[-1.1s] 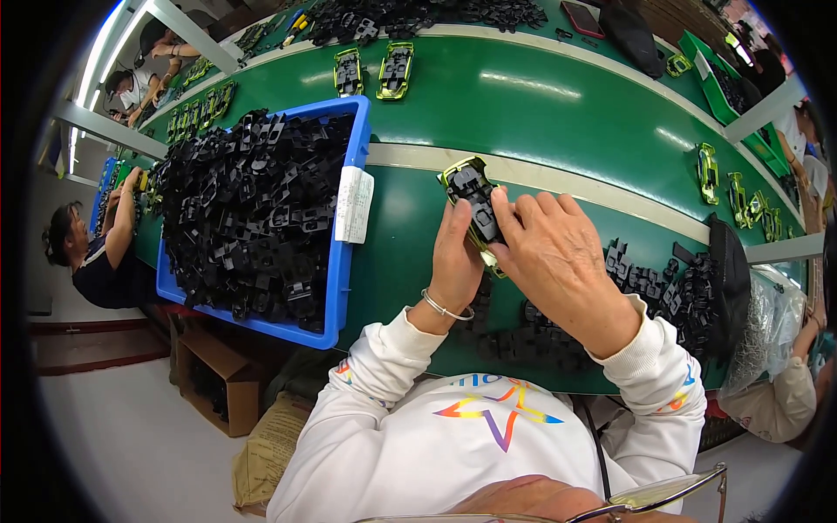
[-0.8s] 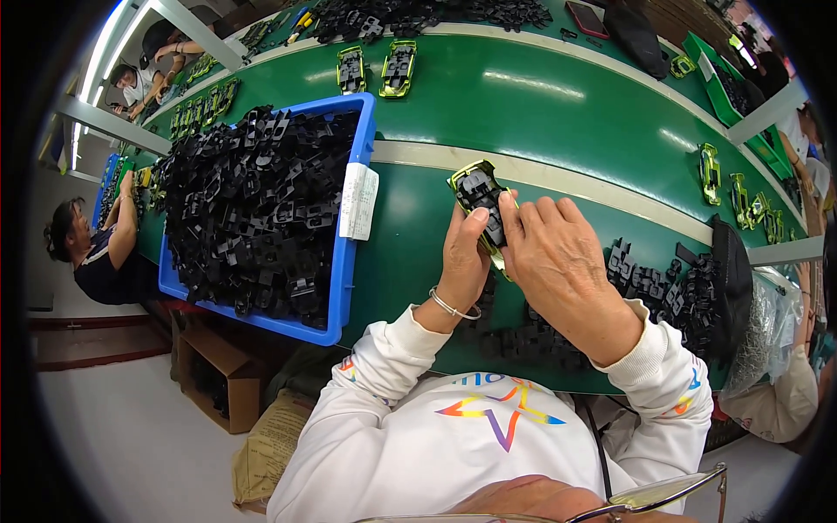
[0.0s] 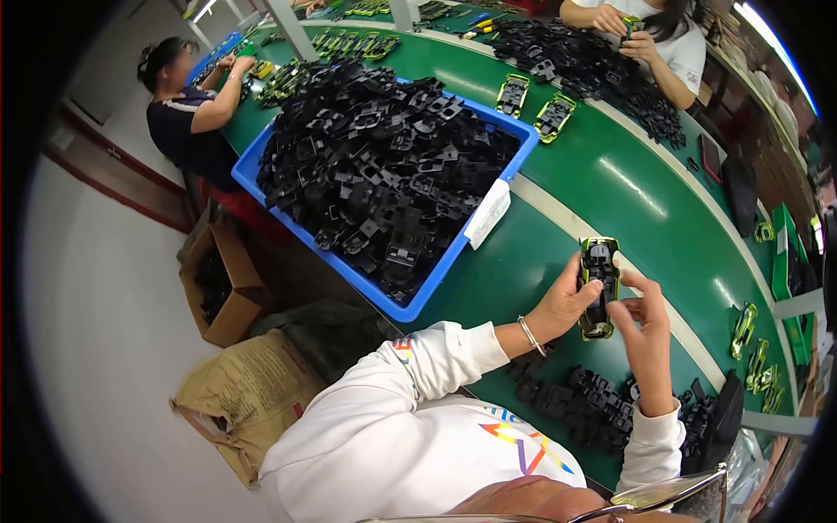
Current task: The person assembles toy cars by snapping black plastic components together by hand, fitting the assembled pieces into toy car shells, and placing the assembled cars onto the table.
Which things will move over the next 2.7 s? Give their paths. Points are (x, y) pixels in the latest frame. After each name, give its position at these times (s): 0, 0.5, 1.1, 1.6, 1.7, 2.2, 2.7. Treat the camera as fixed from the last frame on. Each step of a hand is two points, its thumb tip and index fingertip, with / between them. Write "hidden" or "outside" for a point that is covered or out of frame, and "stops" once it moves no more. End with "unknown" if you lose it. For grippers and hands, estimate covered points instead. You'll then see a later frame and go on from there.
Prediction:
lime green toy car shell with black insert: (599, 286) (604, 284) (622, 284) (615, 217) (604, 195) (598, 149) (581, 136)
left hand: (599, 284)/(599, 253) (606, 283)/(609, 250) (623, 292)/(617, 251) (618, 221)/(607, 193) (606, 199)/(591, 171) (598, 148)/(588, 126) (576, 132)/(572, 120)
right hand: (611, 310)/(624, 278) (610, 293)/(601, 296) (625, 301)/(617, 292) (647, 310)/(649, 284) (656, 320)/(658, 296) (702, 359)/(698, 347) (729, 315)/(745, 312)

